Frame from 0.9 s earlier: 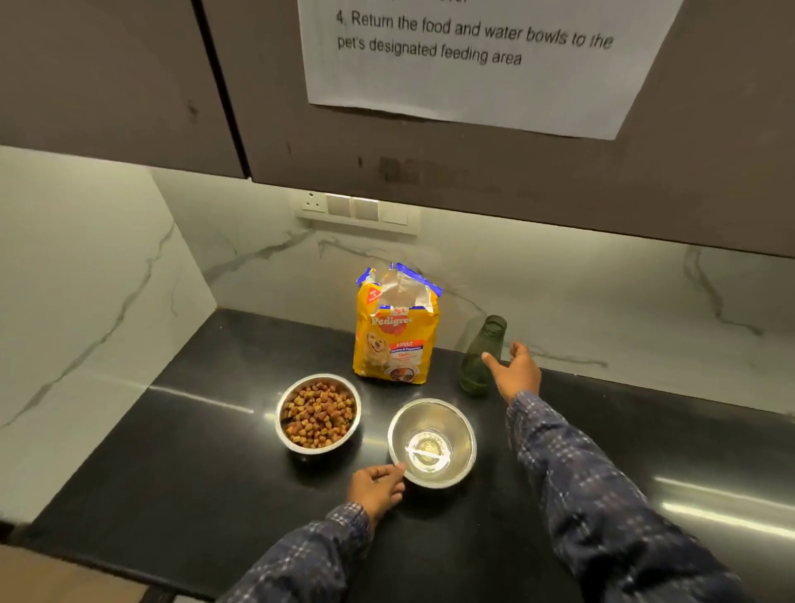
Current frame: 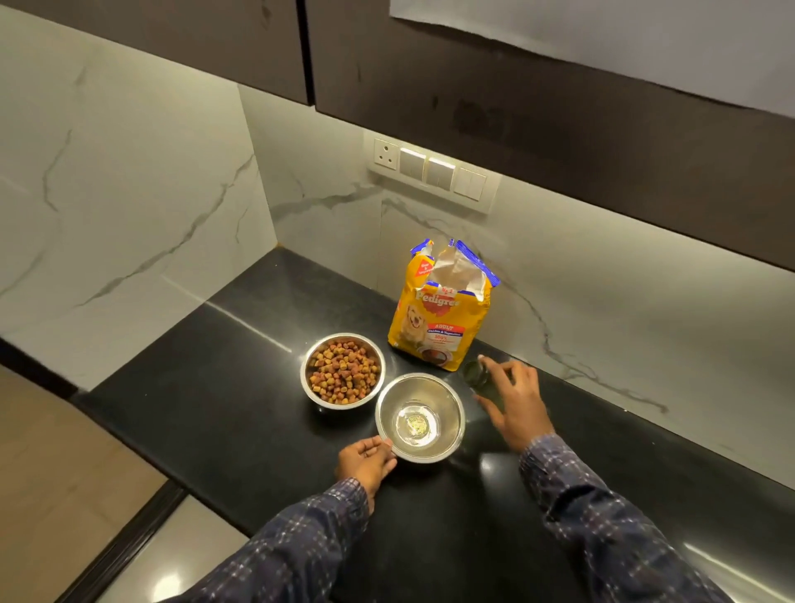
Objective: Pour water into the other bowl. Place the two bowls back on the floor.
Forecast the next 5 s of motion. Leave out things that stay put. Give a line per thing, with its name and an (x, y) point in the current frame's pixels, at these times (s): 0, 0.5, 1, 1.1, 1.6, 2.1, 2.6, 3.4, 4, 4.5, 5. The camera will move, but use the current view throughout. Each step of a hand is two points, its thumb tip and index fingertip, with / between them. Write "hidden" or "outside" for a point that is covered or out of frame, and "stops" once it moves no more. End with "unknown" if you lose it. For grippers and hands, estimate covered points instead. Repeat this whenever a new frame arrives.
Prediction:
green water bottle: (494, 388) (527, 412) (531, 410) (532, 406) (532, 394) (508, 373) (516, 376) (526, 374) stops
steel bowl of kibble: (343, 372) (343, 372) (343, 372) (343, 372) (343, 372) (343, 372) (343, 372) (343, 372) (343, 372) (324, 382) (184, 416)
steel water bowl: (420, 418) (420, 418) (420, 418) (420, 418) (420, 418) (420, 418) (420, 418) (420, 418) (433, 415) (412, 407) (278, 402)
left hand: (390, 447)/(387, 445) (395, 448)/(392, 446) (398, 452)/(395, 449) (398, 451)/(395, 450) (400, 451)/(395, 449) (402, 453)/(396, 449) (401, 453)/(397, 451) (414, 456)/(411, 469) (324, 396)/(330, 404) (303, 410)/(308, 408) (153, 459)/(164, 452)
right hand: (476, 403)/(483, 363) (481, 428)/(472, 385) (494, 436)/(476, 387) (495, 435)/(476, 386) (497, 425)/(472, 382) (469, 407)/(460, 387) (499, 388)/(517, 358) (520, 388)/(560, 379) (456, 446)/(445, 455) (453, 442)/(443, 441) (367, 413)/(357, 418)

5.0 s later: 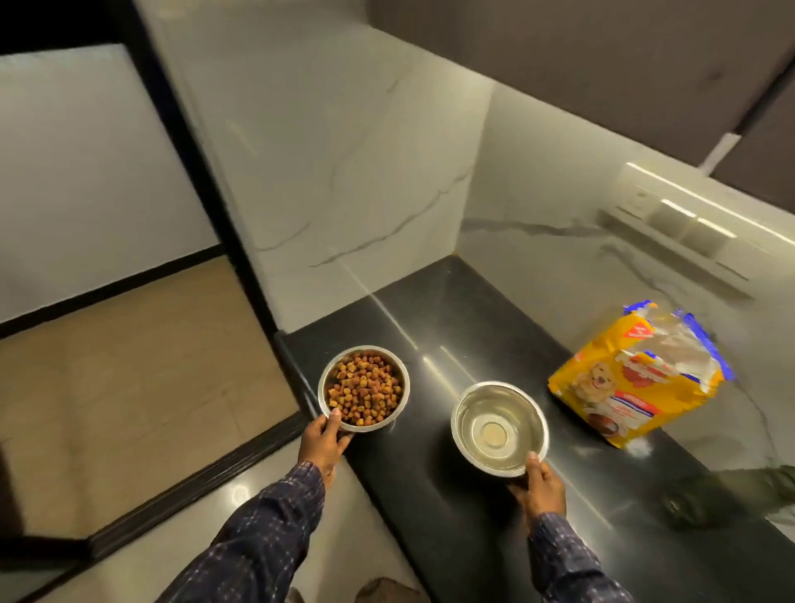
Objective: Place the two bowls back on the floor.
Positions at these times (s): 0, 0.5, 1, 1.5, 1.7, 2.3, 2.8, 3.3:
steel bowl of kibble: (364, 389) (105, 408) outside outside outside (32, 347) (129, 391) (151, 399)
steel water bowl: (499, 429) (274, 376) (122, 355) (81, 307) (77, 288) (141, 317) (197, 363) (213, 378)
left hand: (331, 415)/(337, 412) (90, 445)/(105, 441) outside outside outside (23, 376)/(34, 373) (124, 411)/(133, 413) (144, 416)/(155, 421)
right hand: (522, 454)/(508, 455) (304, 393)/(294, 400) (152, 361)/(143, 367) (109, 311)/(103, 312) (103, 292)/(98, 293) (159, 320)/(154, 322) (209, 369)/(207, 371) (224, 384)/(224, 388)

